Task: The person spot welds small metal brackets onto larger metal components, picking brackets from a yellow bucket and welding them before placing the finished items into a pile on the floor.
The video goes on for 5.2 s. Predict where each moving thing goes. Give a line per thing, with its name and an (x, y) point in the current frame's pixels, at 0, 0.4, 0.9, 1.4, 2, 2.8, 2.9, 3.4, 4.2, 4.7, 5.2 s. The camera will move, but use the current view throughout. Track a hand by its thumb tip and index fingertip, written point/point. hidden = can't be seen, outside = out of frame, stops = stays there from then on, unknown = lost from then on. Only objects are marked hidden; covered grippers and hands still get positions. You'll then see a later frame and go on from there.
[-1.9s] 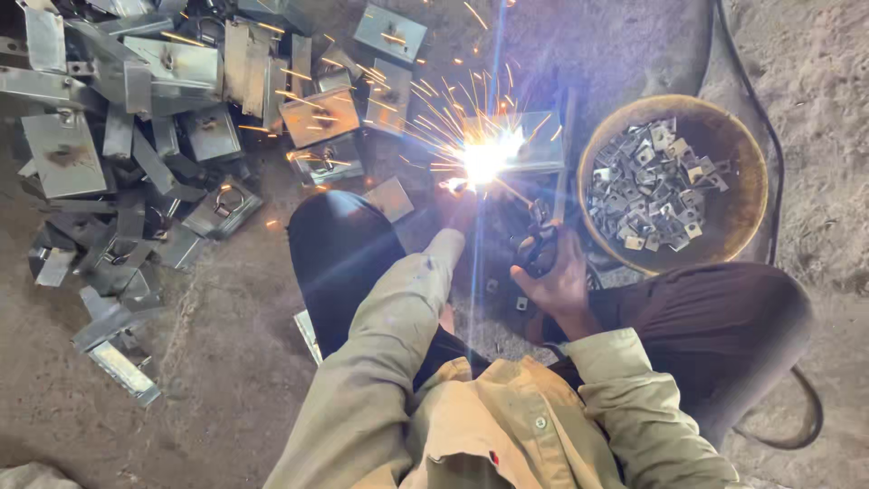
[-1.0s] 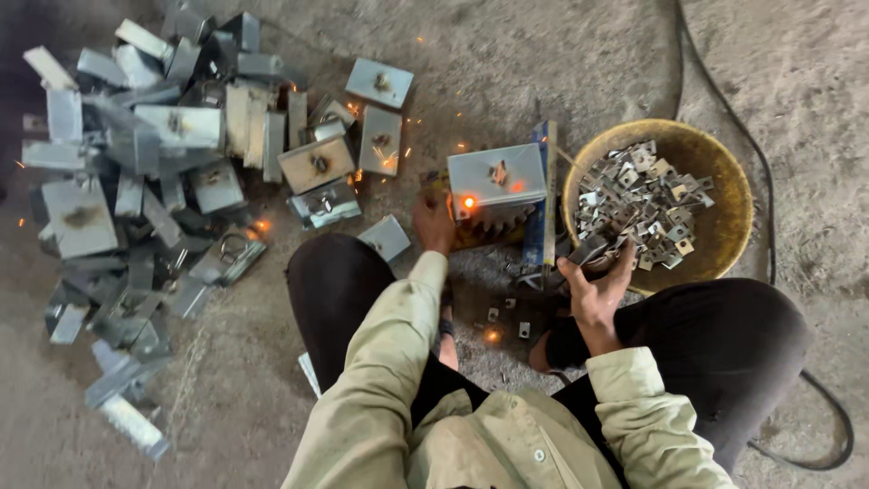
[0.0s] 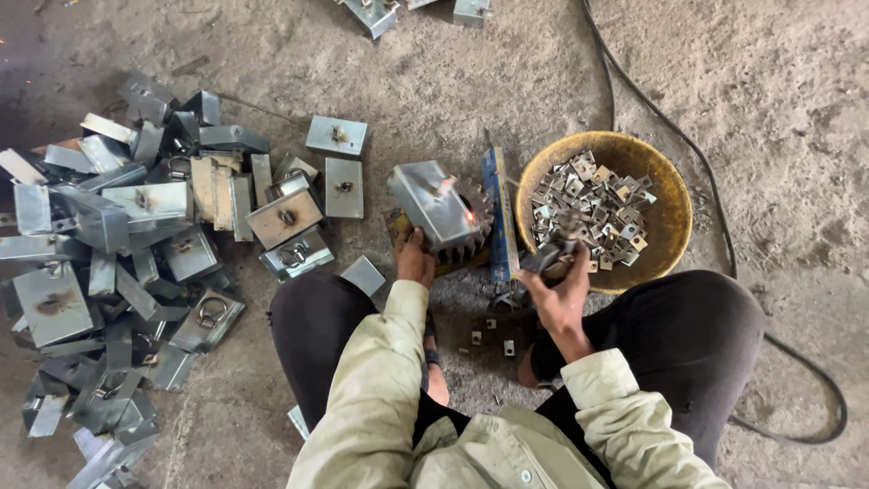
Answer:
welding electrode holder with rod: (550, 255) (521, 265) (522, 264) (526, 264) (525, 262) (595, 252) (621, 247) (650, 240) (561, 246) (498, 262) (494, 267)
galvanized metal box with center loop: (434, 204) (435, 196) (437, 189) (439, 190) (436, 189) (457, 188) stops
left hand: (420, 228)/(416, 217) (429, 227)/(420, 215) (431, 226)/(422, 214) (433, 226)/(423, 210) (432, 223)/(433, 219) (494, 228)/(496, 235) (521, 234)/(515, 235) (538, 233)/(539, 223) (431, 241)/(429, 238) (427, 228)/(422, 231) (425, 225)/(425, 228)
right hand: (526, 270)/(562, 238) (505, 292)/(537, 236) (506, 289)/(537, 234) (508, 288)/(542, 238) (509, 289)/(539, 239) (586, 250)/(618, 235) (606, 248)/(638, 235) (640, 238)/(668, 228) (541, 257)/(571, 232) (472, 287)/(512, 240) (470, 291)/(509, 242)

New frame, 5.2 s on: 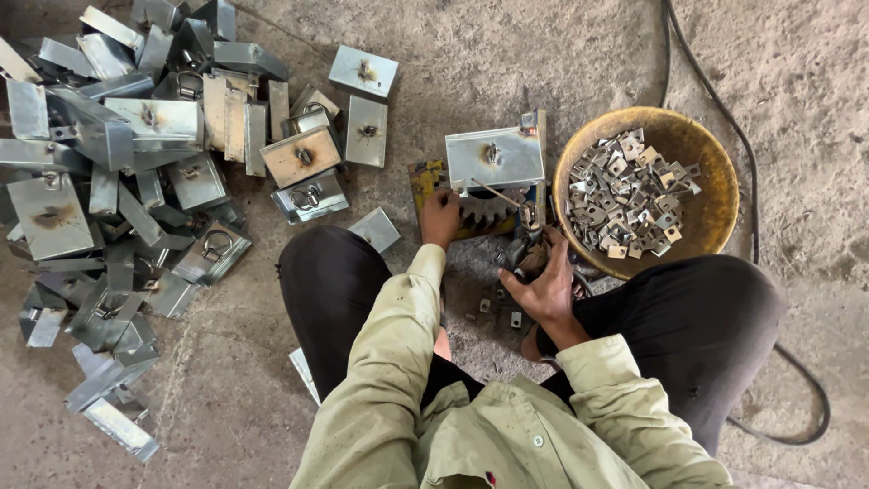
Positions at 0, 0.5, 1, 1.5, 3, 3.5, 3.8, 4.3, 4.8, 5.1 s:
welding electrode holder with rod: (532, 247) (529, 247) (526, 248) (523, 246) (617, 237) (620, 236) (623, 226) (549, 243) (554, 241) (554, 236)
galvanized metal box with center loop: (494, 158) (494, 158) (494, 158) (494, 158) (491, 171) (504, 193) (499, 156) (468, 163) (467, 158) (467, 154)
small metal bracket with hole: (528, 120) (528, 120) (528, 120) (528, 120) (493, 121) (463, 163) hidden hidden hidden hidden
small metal bracket with hole: (458, 192) (460, 192) hidden hidden (484, 216) (538, 219) hidden hidden hidden hidden
left hand: (455, 193)/(453, 195) (455, 194)/(455, 198) (455, 195)/(452, 194) (456, 197)/(449, 193) (434, 182)/(419, 191) (471, 214)/(480, 215) (470, 189)/(470, 179) (454, 200)/(451, 188) stops
right hand: (502, 269)/(553, 223) (499, 270)/(561, 234) (498, 270)/(534, 225) (499, 268)/(533, 221) (635, 226)/(618, 226) (632, 226)/(623, 227) (604, 235)/(639, 215) (530, 267)/(568, 223) (536, 260)/(560, 228) (535, 264)/(566, 215)

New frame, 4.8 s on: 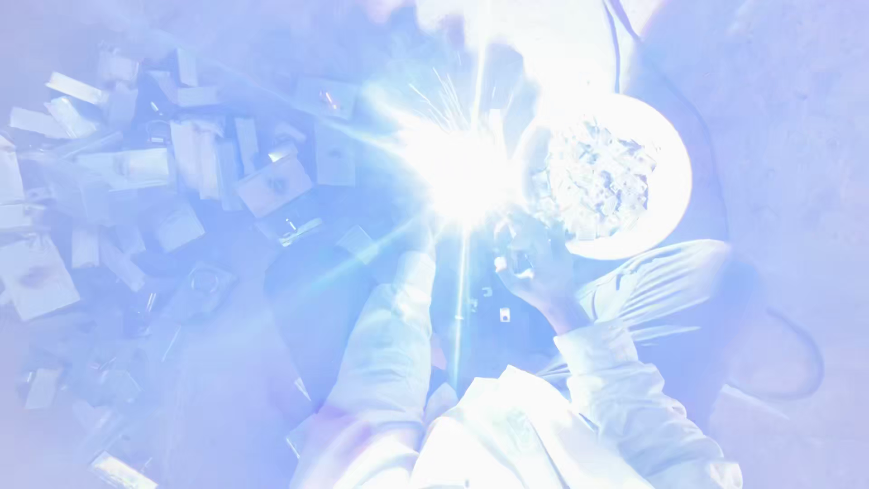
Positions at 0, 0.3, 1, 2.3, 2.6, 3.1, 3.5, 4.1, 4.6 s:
welding electrode holder with rod: (513, 238) (514, 232) (520, 233) (582, 219) (575, 200) (572, 230) (562, 198) (533, 212) (415, 161)
galvanized metal box with center loop: (427, 168) (426, 165) (429, 169) (460, 82) hidden hidden hidden hidden hidden
left hand: (425, 209)/(420, 198) (428, 208)/(423, 202) (429, 207)/(424, 197) (459, 115)/(457, 96) unknown
right hand: (500, 258)/(515, 224) (502, 262)/(522, 211) (505, 260)/(527, 205) (567, 217)/(606, 197) (558, 211)/(596, 185) (566, 224)/(596, 194) (560, 202)/(573, 173) (515, 198)/(528, 167) (402, 163)/(415, 135)

